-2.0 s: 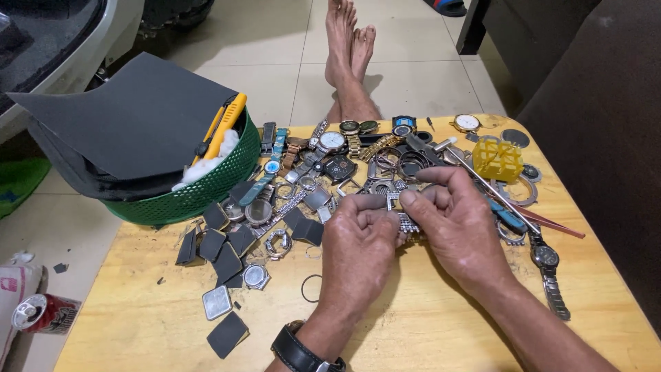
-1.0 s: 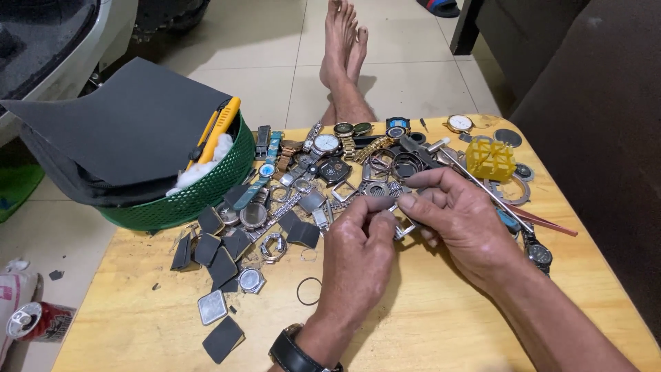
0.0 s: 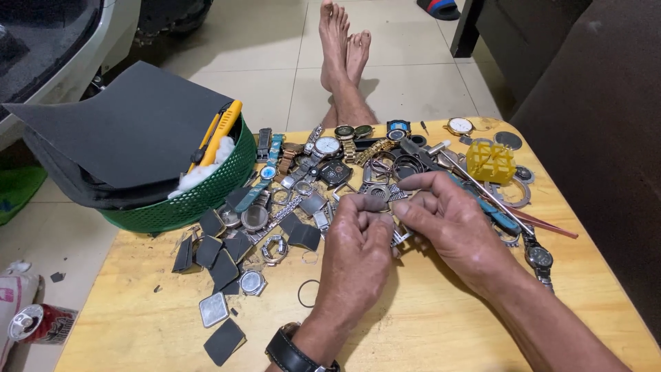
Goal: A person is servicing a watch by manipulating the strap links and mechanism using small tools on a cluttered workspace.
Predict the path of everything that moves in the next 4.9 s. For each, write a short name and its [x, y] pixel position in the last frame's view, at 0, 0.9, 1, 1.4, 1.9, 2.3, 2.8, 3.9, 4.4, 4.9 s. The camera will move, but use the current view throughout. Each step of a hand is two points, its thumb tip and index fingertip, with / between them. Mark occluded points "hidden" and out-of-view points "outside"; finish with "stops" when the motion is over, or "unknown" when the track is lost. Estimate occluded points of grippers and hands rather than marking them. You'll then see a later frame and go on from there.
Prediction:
silver square watch case with link bracelet: [400, 228] [410, 227] [406, 229] [404, 229] [411, 239] [410, 238] [400, 225] stops
left hand: [387, 222]/[386, 203] [400, 231]/[404, 218] [396, 228]/[401, 226] [396, 228]/[399, 221] [401, 236]/[405, 239] [403, 234]/[395, 209] [391, 224]/[393, 211] [397, 229]/[392, 203] [390, 225]/[386, 201] [388, 225]/[384, 201]
right hand: [401, 212]/[397, 186] [412, 199]/[413, 183] [407, 210]/[406, 185] [408, 208]/[406, 182] [402, 204]/[401, 184] [404, 208]/[400, 188] [404, 203]/[402, 196] [413, 200]/[408, 185] [402, 210]/[393, 199] [408, 212]/[399, 197]

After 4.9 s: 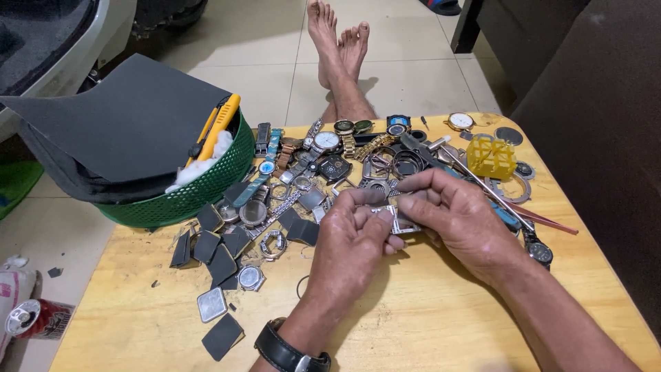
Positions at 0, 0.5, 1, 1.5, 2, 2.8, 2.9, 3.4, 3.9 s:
small folded dark sandpaper piece: hidden hidden hidden [408, 188] [412, 213] [413, 208] [413, 206] [406, 207] [410, 220]
left hand: [387, 219]/[383, 195] [388, 218]/[386, 197] [390, 220]/[387, 196] [390, 219]/[387, 193] [400, 228]/[403, 220] [395, 205]/[397, 211] [385, 203]/[394, 213] [395, 206]/[400, 200] [398, 218]/[384, 182]
right hand: [407, 206]/[398, 191] [407, 201]/[400, 191] [408, 203]/[400, 187] [412, 197]/[404, 177] [415, 206]/[405, 176] [413, 196]/[408, 183] [415, 192]/[411, 182] [407, 194]/[404, 183] [407, 192]/[408, 178]

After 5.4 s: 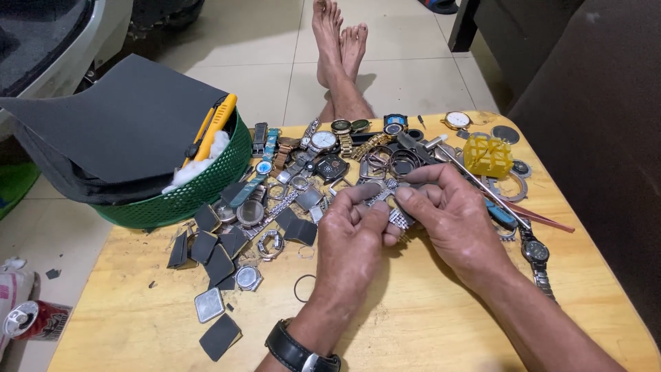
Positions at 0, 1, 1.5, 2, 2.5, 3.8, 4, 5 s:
silver square watch case with link bracelet: [393, 206] [396, 210] [401, 220] [390, 207] [395, 213] [412, 200] [402, 211] [406, 207]
small folded dark sandpaper piece: [405, 212] [407, 211] [409, 214] [407, 221] [407, 217] [422, 194] [414, 212] [420, 205]
left hand: [386, 210]/[379, 187] [387, 212]/[371, 185] [389, 214]/[378, 185] [380, 207]/[370, 183] [384, 212]/[376, 187] [411, 217]/[395, 196] [396, 211]/[404, 220] [401, 211]/[394, 201]
right hand: [404, 197]/[405, 180] [406, 196]/[403, 183] [406, 198]/[397, 175] [405, 207]/[395, 178] [403, 199]/[398, 177] [421, 184]/[418, 172] [415, 193]/[412, 169] [420, 187]/[412, 175]

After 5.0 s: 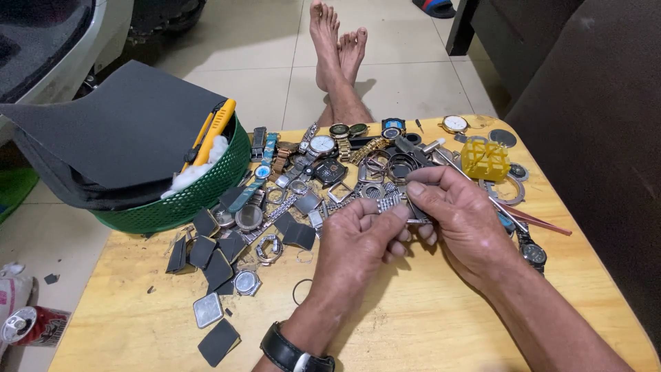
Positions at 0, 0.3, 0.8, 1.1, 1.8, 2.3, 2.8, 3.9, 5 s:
silver square watch case with link bracelet: [404, 211] [416, 221] [409, 219] [401, 220] [405, 219] [403, 218] [397, 215] [393, 212] [406, 224]
small folded dark sandpaper piece: [417, 209] [416, 211] [411, 211] [406, 215] [407, 204] [407, 206] [397, 206] [398, 211] [399, 204]
left hand: [399, 215]/[392, 205] [403, 212]/[407, 231] [399, 209]/[405, 232] [390, 210]/[401, 228] [399, 216]/[396, 228] [393, 213]/[398, 229] [387, 209]/[389, 224] [387, 207]/[390, 225] [397, 215]/[396, 234]
right hand: [417, 191]/[410, 178] [415, 189]/[410, 183] [408, 194]/[403, 180] [408, 199]/[404, 189] [408, 188]/[408, 181] [408, 193]/[405, 182] [398, 194]/[391, 175] [400, 199]/[394, 175] [398, 191]/[395, 179]

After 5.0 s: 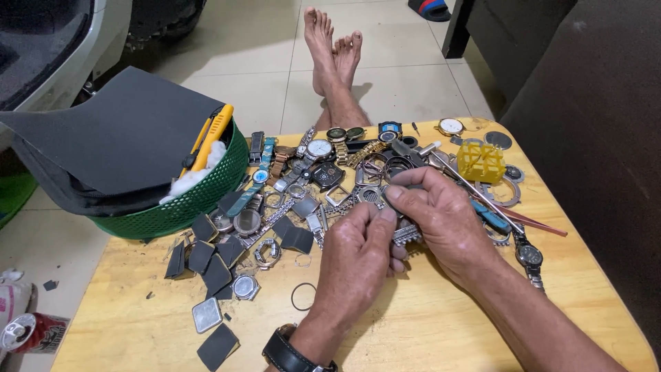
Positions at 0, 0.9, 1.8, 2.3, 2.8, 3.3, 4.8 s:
small folded dark sandpaper piece: [396, 208] [398, 204] [404, 187] [406, 181] hidden hidden hidden
left hand: [393, 218]/[392, 237] [387, 223]/[395, 222] [384, 219]/[392, 229] [389, 220]/[396, 233] [390, 222]/[395, 231] [399, 232]/[404, 238] [399, 231]/[401, 239]
right hand: [394, 195]/[391, 183] [399, 193]/[397, 181] [396, 197]/[400, 173] [404, 191]/[407, 173] [399, 197]/[403, 175] [397, 198]/[396, 180] [395, 199]/[395, 183]

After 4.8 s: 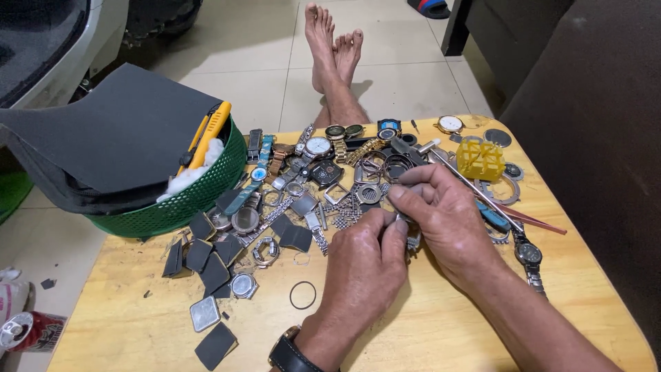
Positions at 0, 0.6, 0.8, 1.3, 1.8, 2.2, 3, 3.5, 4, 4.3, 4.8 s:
silver square watch case with link bracelet: [410, 232] [407, 230] [407, 230] [409, 230] [400, 222] [393, 218] [403, 228] [397, 221] [398, 217] stops
left hand: [400, 229]/[403, 238] [397, 226]/[401, 237] [399, 226]/[404, 235] [399, 229]/[403, 240] [392, 222]/[399, 228] [386, 218]/[392, 218] [395, 224]/[398, 233] [388, 222]/[394, 231] [390, 220]/[394, 230] [388, 218]/[395, 225] [390, 218]/[387, 208]

